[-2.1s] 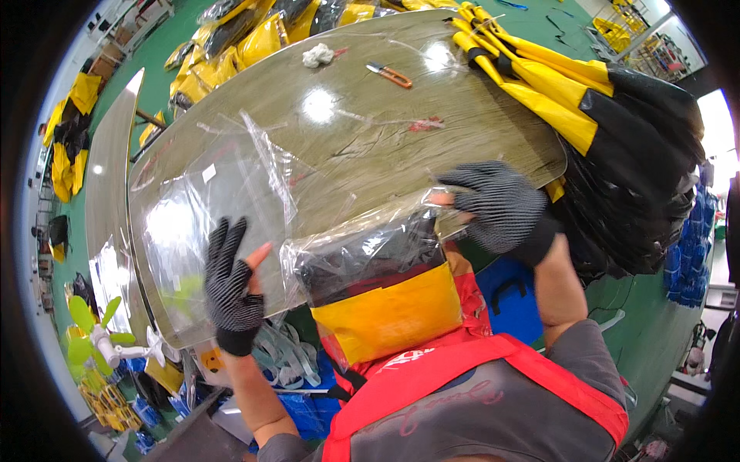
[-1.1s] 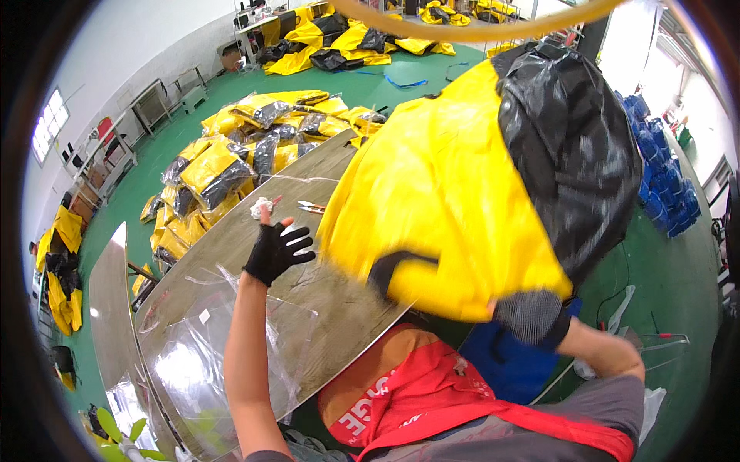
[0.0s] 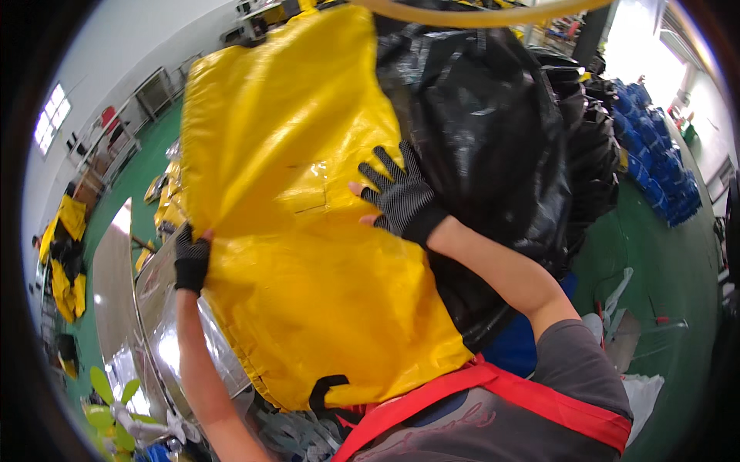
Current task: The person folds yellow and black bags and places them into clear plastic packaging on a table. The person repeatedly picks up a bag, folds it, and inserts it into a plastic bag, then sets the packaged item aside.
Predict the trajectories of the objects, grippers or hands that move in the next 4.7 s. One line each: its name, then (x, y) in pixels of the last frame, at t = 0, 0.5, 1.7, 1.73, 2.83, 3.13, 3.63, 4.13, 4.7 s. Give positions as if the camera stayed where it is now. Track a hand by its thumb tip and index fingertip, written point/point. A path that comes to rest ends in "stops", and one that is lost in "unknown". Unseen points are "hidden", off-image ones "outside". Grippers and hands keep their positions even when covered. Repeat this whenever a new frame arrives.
yellow and black tarp bag: (370, 208) (286, 262) (330, 295) (329, 296) (329, 281) (317, 258) (288, 271) (310, 274) (317, 247)
left hand: (210, 230)/(199, 218) (221, 309)/(195, 296) (210, 401)/(195, 390) (195, 400)/(179, 389) (373, 300)/(379, 271) (358, 335)/(372, 299) (226, 409)/(204, 385) (222, 367)/(230, 382) (361, 263)/(345, 230)
right hand: (367, 221)/(363, 187) (349, 190)/(354, 160) (420, 277)/(402, 271) (422, 281)/(404, 273) (433, 296)/(423, 289) (370, 233)/(378, 225) (376, 222)/(392, 218) (361, 219)/(381, 210) (392, 203)/(385, 192)

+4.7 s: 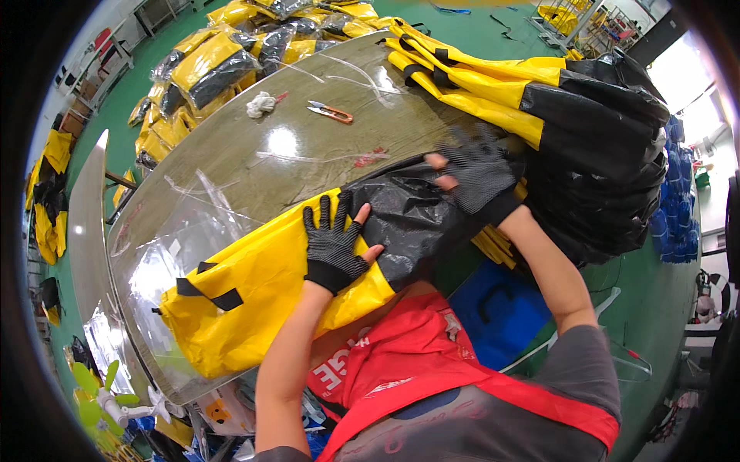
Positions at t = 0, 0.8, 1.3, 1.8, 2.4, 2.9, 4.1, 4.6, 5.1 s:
yellow and black tarp bag: (341, 254) (313, 267) (293, 282) (289, 281) (343, 252) (345, 258) (397, 226) (374, 284) (370, 293)
clear plastic packaging bag: (179, 254) (179, 254) (179, 254) (179, 254) (179, 254) (179, 254) (179, 254) (179, 254) (186, 318)
left hand: (380, 249)/(368, 204) (398, 232)/(400, 197) (187, 298)/(169, 296) (169, 318)/(177, 301) (358, 193)/(352, 181) (385, 215)/(385, 182) (267, 102)/(258, 99) (267, 306)/(259, 279) (264, 301)/(262, 279)
right hand: (437, 184)/(429, 165) (385, 280)/(370, 233) (304, 302)/(294, 252) (266, 297)/(263, 256) (309, 311)/(294, 286) (356, 335)/(343, 311) (445, 253)/(438, 234) (435, 291)/(421, 267) (432, 299)/(416, 276)

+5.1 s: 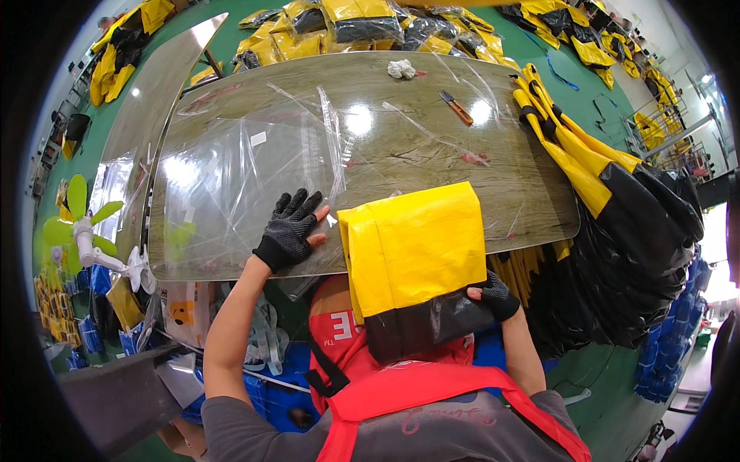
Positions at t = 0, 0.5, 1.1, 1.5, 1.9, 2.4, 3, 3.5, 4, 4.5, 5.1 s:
yellow and black tarp bag: (416, 266) (362, 278) (361, 291) (357, 288) (373, 291) (393, 295) (399, 300) (398, 302) (384, 299) (406, 308) (397, 305)
clear plastic packaging bag: (254, 191) (276, 182) (299, 163) (368, 160) (373, 163) (401, 180) (395, 187) (408, 202) (384, 209) (416, 235) (402, 254)
left hand: (316, 227)/(325, 208) (311, 234)/(322, 216) (309, 269)/(308, 236) (311, 265)/(298, 229) (316, 264)/(321, 250) (342, 292)/(343, 285) (337, 302)/(344, 291) (357, 330)/(350, 297) (331, 299)/(340, 287) (359, 328)/(348, 298) (336, 289)/(347, 278)
right hand: (469, 293)/(461, 269) (417, 313)/(408, 284) (398, 194)/(393, 197) (412, 238)/(415, 235) (427, 255)/(435, 245) (446, 281)/(444, 270) (443, 294)/(464, 266) (445, 321)/(450, 291) (442, 326)/(433, 302) (463, 296)/(454, 282) (455, 299)/(448, 289)

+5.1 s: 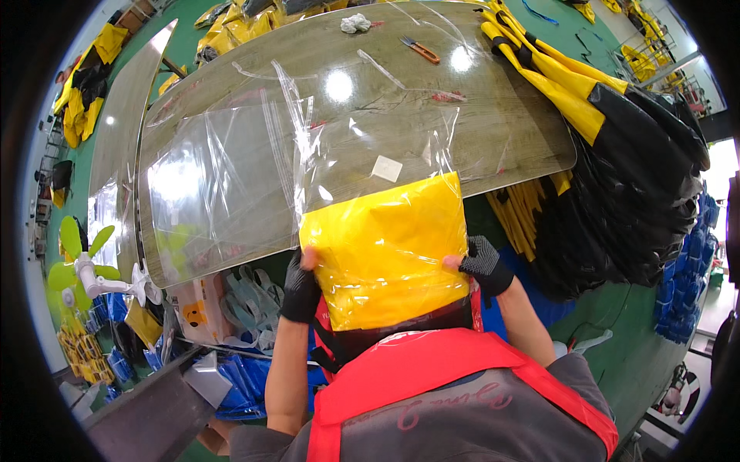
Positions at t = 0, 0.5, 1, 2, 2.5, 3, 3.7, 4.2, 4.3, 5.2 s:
yellow and black tarp bag: (387, 263) (402, 260) (373, 195) (386, 119) (454, 74) (438, 62) (471, 121) (518, 253) (470, 276) (349, 186)
clear plastic packaging bag: (379, 208) (394, 228) (361, 161) (365, 101) (442, 56) (427, 41) (468, 91) (495, 198) (448, 201) (342, 163)
left hand: (321, 257)/(334, 244) (358, 275)/(356, 254) (357, 269)/(341, 247) (484, 200)/(513, 151) (447, 184)/(423, 151) (435, 189)/(428, 179) (379, 151)/(323, 52) (63, 208)/(139, 135) (105, 153)/(183, 126) (251, 100)/(274, 105)
right hand: (447, 248)/(441, 238) (459, 222)/(450, 219) (454, 260)/(456, 219) (460, 175)/(466, 151) (523, 154)/(485, 124) (513, 130)/(470, 103) (542, 128)/(504, 113) (634, 121)/(571, 124) (598, 104)/(543, 134) (285, 67)/(288, 60)

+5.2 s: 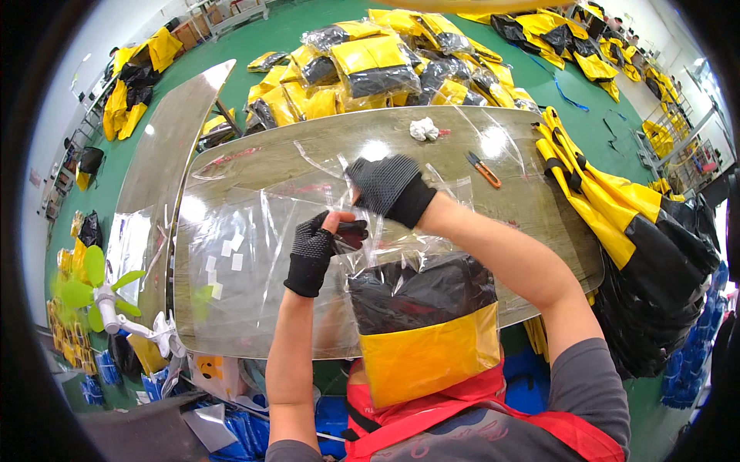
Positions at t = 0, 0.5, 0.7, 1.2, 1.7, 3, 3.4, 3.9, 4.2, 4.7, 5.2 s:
yellow and black tarp bag: (425, 327) (419, 313) (419, 313) (429, 327) (399, 252) (356, 58) stops
clear plastic packaging bag: (419, 300) (417, 299) (417, 299) (426, 320) (394, 235) (356, 58) stops
yellow and black tarp bag: (647, 206) (647, 206) (647, 206) (647, 206) (663, 214) (447, 305) (452, 291) (457, 274) (452, 289) (467, 345) (449, 337)
left hand: (331, 212)/(350, 217) (318, 211)/(333, 216) (304, 217)/(320, 213) (362, 265)/(365, 245) (331, 216)/(345, 203) (243, 271)/(225, 250) (432, 308)/(437, 266) (490, 296)/(497, 268) (471, 280)/(466, 251) (375, 367)/(369, 335) (310, 294)/(294, 252)
right hand: (365, 177)/(368, 169) (453, 181)/(444, 182) (470, 179)/(455, 181) (452, 269)/(444, 244) (604, 166)/(604, 167) (528, 240)/(532, 223) (560, 230)/(561, 210) (513, 138)/(519, 115) (570, 278)/(570, 253) (522, 340)/(516, 329) (507, 368)/(508, 334)

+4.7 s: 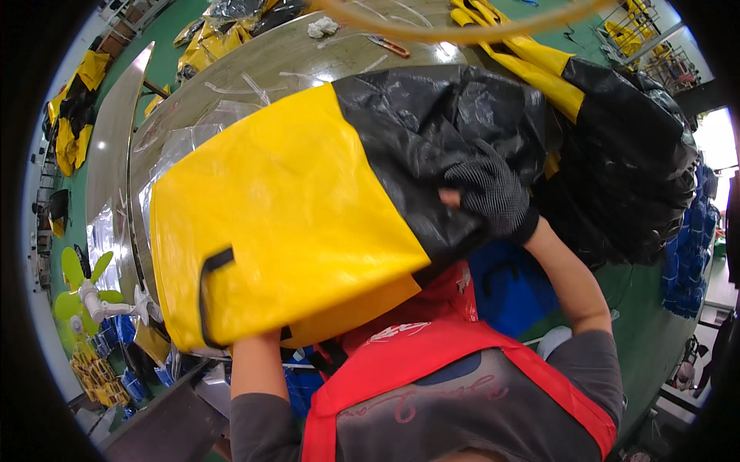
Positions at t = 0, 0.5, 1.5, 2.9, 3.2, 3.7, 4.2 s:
yellow and black tarp bag: (353, 202) (355, 209) (318, 186) (353, 153) (360, 151) (285, 176) (284, 214)
left hand: (295, 263)/(275, 228) (220, 206)/(195, 171) (334, 260)/(342, 211) (372, 172)/(361, 134) (416, 151)/(398, 115) (346, 143)/(369, 119) (186, 254)/(179, 250)
right hand: (453, 203)/(440, 189) (448, 242)/(448, 207) (403, 120)/(396, 106) (457, 125)/(448, 112) (499, 116)/(509, 104) (355, 216)/(335, 166) (310, 231)/(303, 190)

